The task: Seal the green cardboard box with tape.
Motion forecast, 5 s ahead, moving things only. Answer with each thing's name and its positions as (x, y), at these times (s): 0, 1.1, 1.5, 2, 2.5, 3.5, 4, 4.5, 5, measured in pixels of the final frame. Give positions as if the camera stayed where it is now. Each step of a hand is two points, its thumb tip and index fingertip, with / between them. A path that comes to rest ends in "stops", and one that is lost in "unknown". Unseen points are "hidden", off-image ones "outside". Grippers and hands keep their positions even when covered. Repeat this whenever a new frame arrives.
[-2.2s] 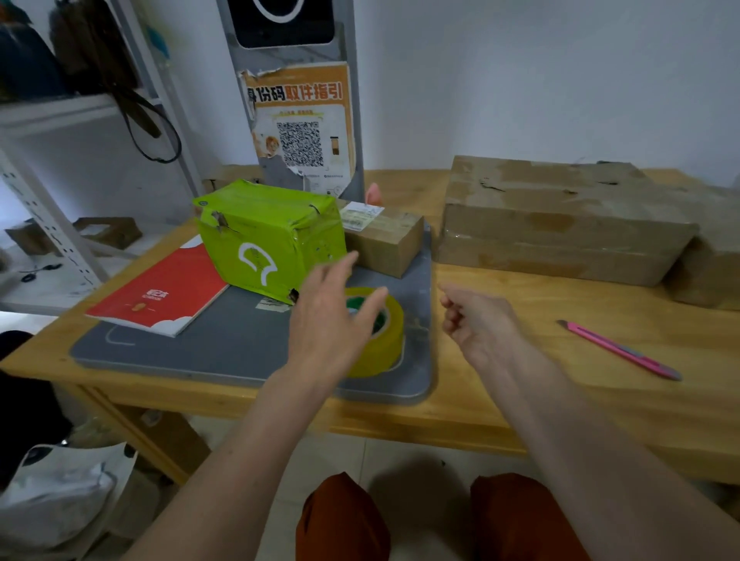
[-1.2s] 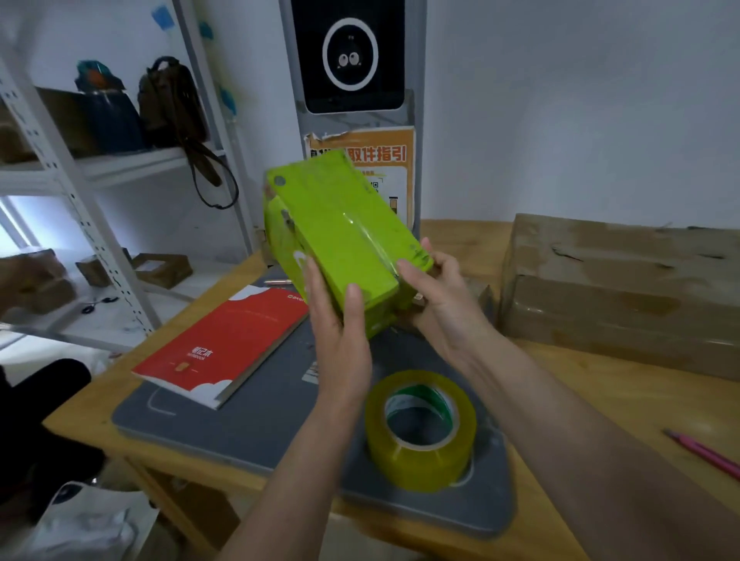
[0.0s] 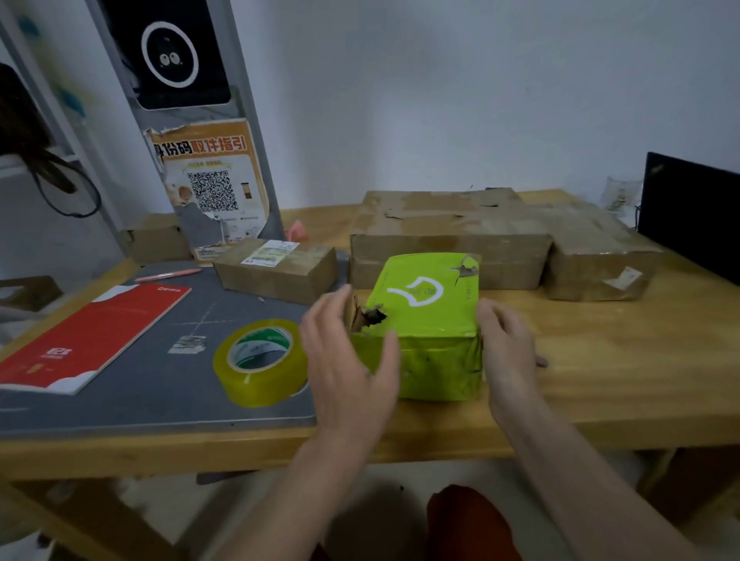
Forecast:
green cardboard box: (422, 324) (411, 323) (408, 320) (411, 321) (409, 321) (409, 330) (408, 329) (414, 331) (416, 319)
left hand: (388, 325)/(350, 288) (412, 350)/(405, 320) (414, 351)/(403, 332) (420, 340)/(402, 334) (400, 338)/(387, 337) (386, 325)/(377, 307) (386, 334)/(382, 330) (390, 318)/(383, 316) (382, 333)/(385, 310)
right hand: (481, 301)/(471, 299) (456, 278)/(455, 276) (451, 291)/(444, 290) (450, 296)/(444, 300) (435, 309)/(428, 311) (386, 315)/(374, 309) (376, 310)/(368, 313) (391, 317)/(384, 317) (392, 332)/(388, 324)

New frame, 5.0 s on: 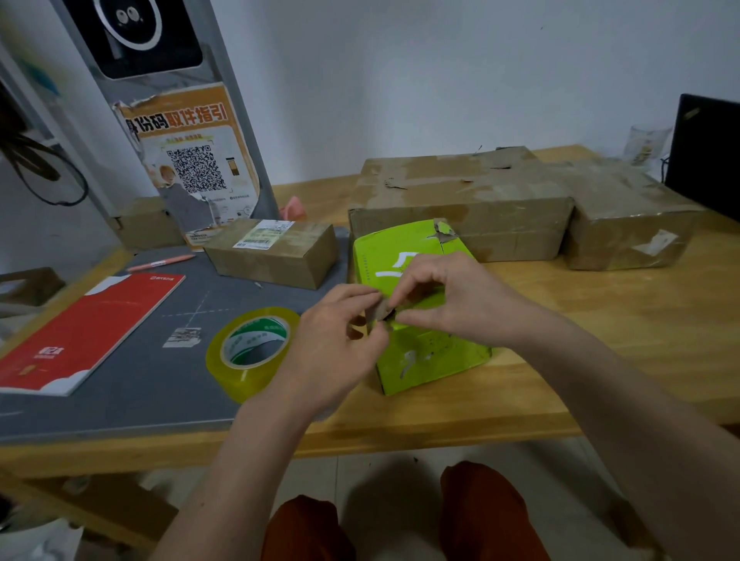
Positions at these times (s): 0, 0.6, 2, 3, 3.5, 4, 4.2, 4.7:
green cardboard box: (421, 307) (413, 312) (417, 313) (412, 313) (410, 310) (404, 317) (409, 315) (410, 311)
left hand: (384, 321)/(387, 294) (388, 318)/(388, 294) (363, 310)/(364, 281) (378, 329)/(373, 327) (378, 331)/(376, 325) (375, 328)/(370, 333) (383, 329)/(379, 330) (378, 336)/(378, 327)
right hand: (395, 320)/(390, 311) (393, 307)/(393, 302) (377, 304)/(380, 305) (374, 288)/(394, 300) (369, 314)/(376, 306) (371, 311)/(392, 303) (373, 318)/(398, 312) (379, 284)/(394, 290)

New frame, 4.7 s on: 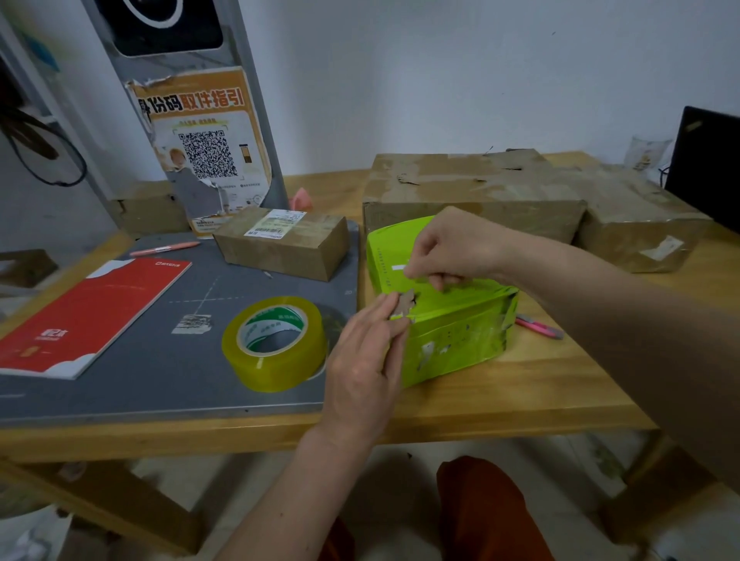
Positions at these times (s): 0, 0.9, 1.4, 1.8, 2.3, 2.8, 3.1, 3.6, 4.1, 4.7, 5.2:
roll of yellowish clear packing tape: (274, 342) (274, 342) (274, 342) (274, 342) (274, 342) (274, 342) (269, 344) (238, 309) (251, 200) (467, 201) (486, 199)
left hand: (402, 327)/(402, 318) (401, 324)/(400, 320) (403, 329)/(401, 304) (424, 328)/(409, 289) (432, 327)/(413, 293) (297, 351)/(247, 304) (274, 349)/(226, 316) (272, 363)/(238, 305) (307, 251)/(316, 233) (429, 312)/(400, 243) (426, 282)/(427, 279)
right hand: (403, 276)/(418, 283) (394, 293)/(397, 275) (405, 290)/(396, 288) (419, 286)/(413, 291) (428, 286)/(419, 291) (399, 258)/(386, 241) (329, 328)/(300, 282) (319, 312)/(269, 303) (310, 297)/(294, 228) (442, 188)/(439, 181) (449, 207)/(469, 206)

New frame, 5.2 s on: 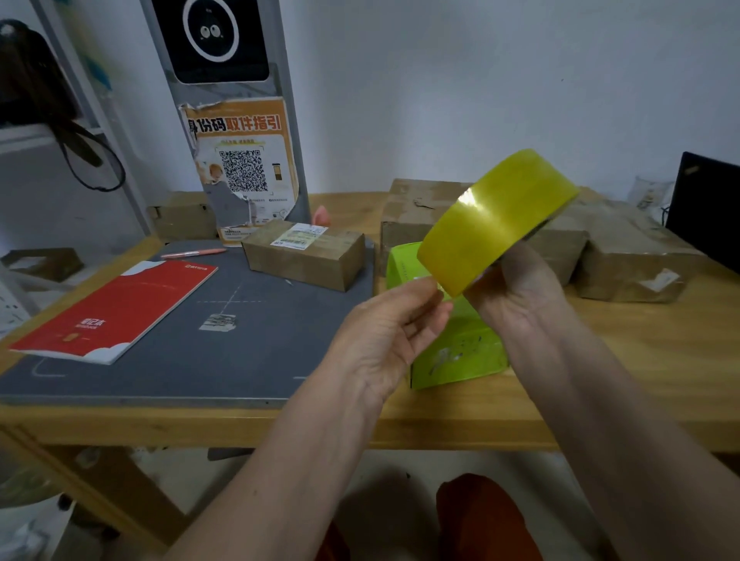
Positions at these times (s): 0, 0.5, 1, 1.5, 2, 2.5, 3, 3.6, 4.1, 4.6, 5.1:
green cardboard box: (454, 318) (454, 318) (454, 318) (454, 318) (454, 318) (454, 318) (454, 318) (454, 318) (456, 311) (470, 305) (475, 304)
roll of yellowish clear packing tape: (497, 222) (483, 224) (466, 229) (498, 257) (504, 251) (501, 257) (503, 258) (501, 259) (499, 260) (512, 240) (514, 243)
left hand: (442, 290)/(443, 288) (404, 281)/(412, 281) (372, 277)/(380, 282) (378, 301)/(386, 311) (391, 302)/(398, 312) (389, 304)/(399, 316) (388, 307)/(394, 306) (399, 328)/(392, 326) (432, 323)/(398, 283) (432, 358)/(402, 329) (475, 320)/(429, 256)
right hand: (464, 228)/(482, 228) (460, 228)/(464, 218) (460, 231)/(480, 219) (499, 249)/(514, 233) (506, 245)/(519, 228) (502, 252)/(514, 238) (503, 250)/(516, 238) (501, 251)/(515, 241) (500, 252)/(512, 241) (519, 239)/(526, 217) (516, 234)/(520, 222)

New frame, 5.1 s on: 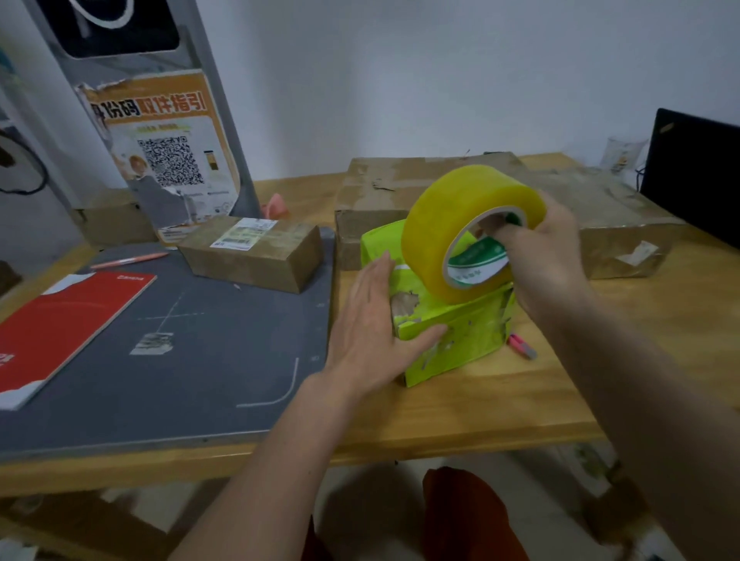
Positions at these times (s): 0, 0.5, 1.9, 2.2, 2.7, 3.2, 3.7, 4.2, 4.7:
roll of yellowish clear packing tape: (473, 234) (488, 223) (475, 231) (479, 228) (476, 229) (461, 241) (470, 242) (534, 235) (522, 239)
left hand: (438, 322)/(383, 250) (444, 327)/(384, 248) (437, 336)/(429, 282) (435, 339)/(417, 292) (422, 327)/(407, 296) (405, 336)/(390, 303) (442, 347)/(401, 301) (441, 332)/(406, 303) (486, 328)/(436, 256)
right hand: (478, 220)/(481, 206) (489, 208)/(492, 192) (480, 225)/(480, 214) (482, 224)/(483, 211) (478, 228)/(481, 214) (467, 230)/(466, 220) (465, 242)/(485, 223) (537, 230)/(541, 204) (499, 257)/(513, 247)

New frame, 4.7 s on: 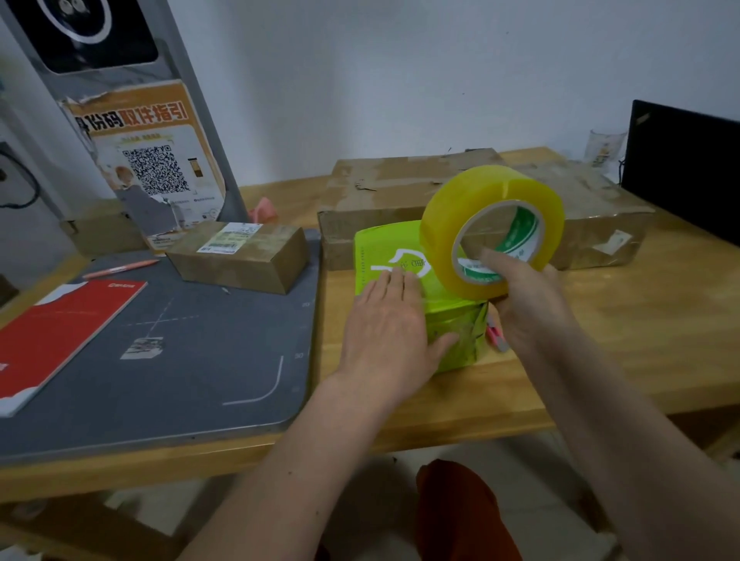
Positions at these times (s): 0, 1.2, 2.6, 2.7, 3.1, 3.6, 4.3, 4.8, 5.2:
green cardboard box: (421, 296) (410, 294) (415, 294) (411, 296) (416, 298) (418, 297) (417, 294) (416, 294) (399, 288)
roll of yellowish clear packing tape: (491, 232) (483, 230) (439, 206) (408, 219) (416, 216) (454, 208) (509, 204) (526, 251) (471, 205)
left hand: (458, 319)/(410, 251) (449, 367)/(414, 295) (404, 310)/(365, 266) (415, 309)/(367, 256) (421, 285)/(371, 240) (451, 293)/(392, 241) (446, 307)/(388, 220) (440, 300)/(387, 223) (398, 294)/(346, 251)
right hand: (468, 250)/(484, 241) (486, 223)/(493, 216) (434, 224)/(443, 215) (412, 227)/(426, 215) (433, 211)/(440, 219) (450, 229)/(451, 222) (514, 206)/(506, 199) (526, 250)/(520, 243) (461, 233)/(477, 199)

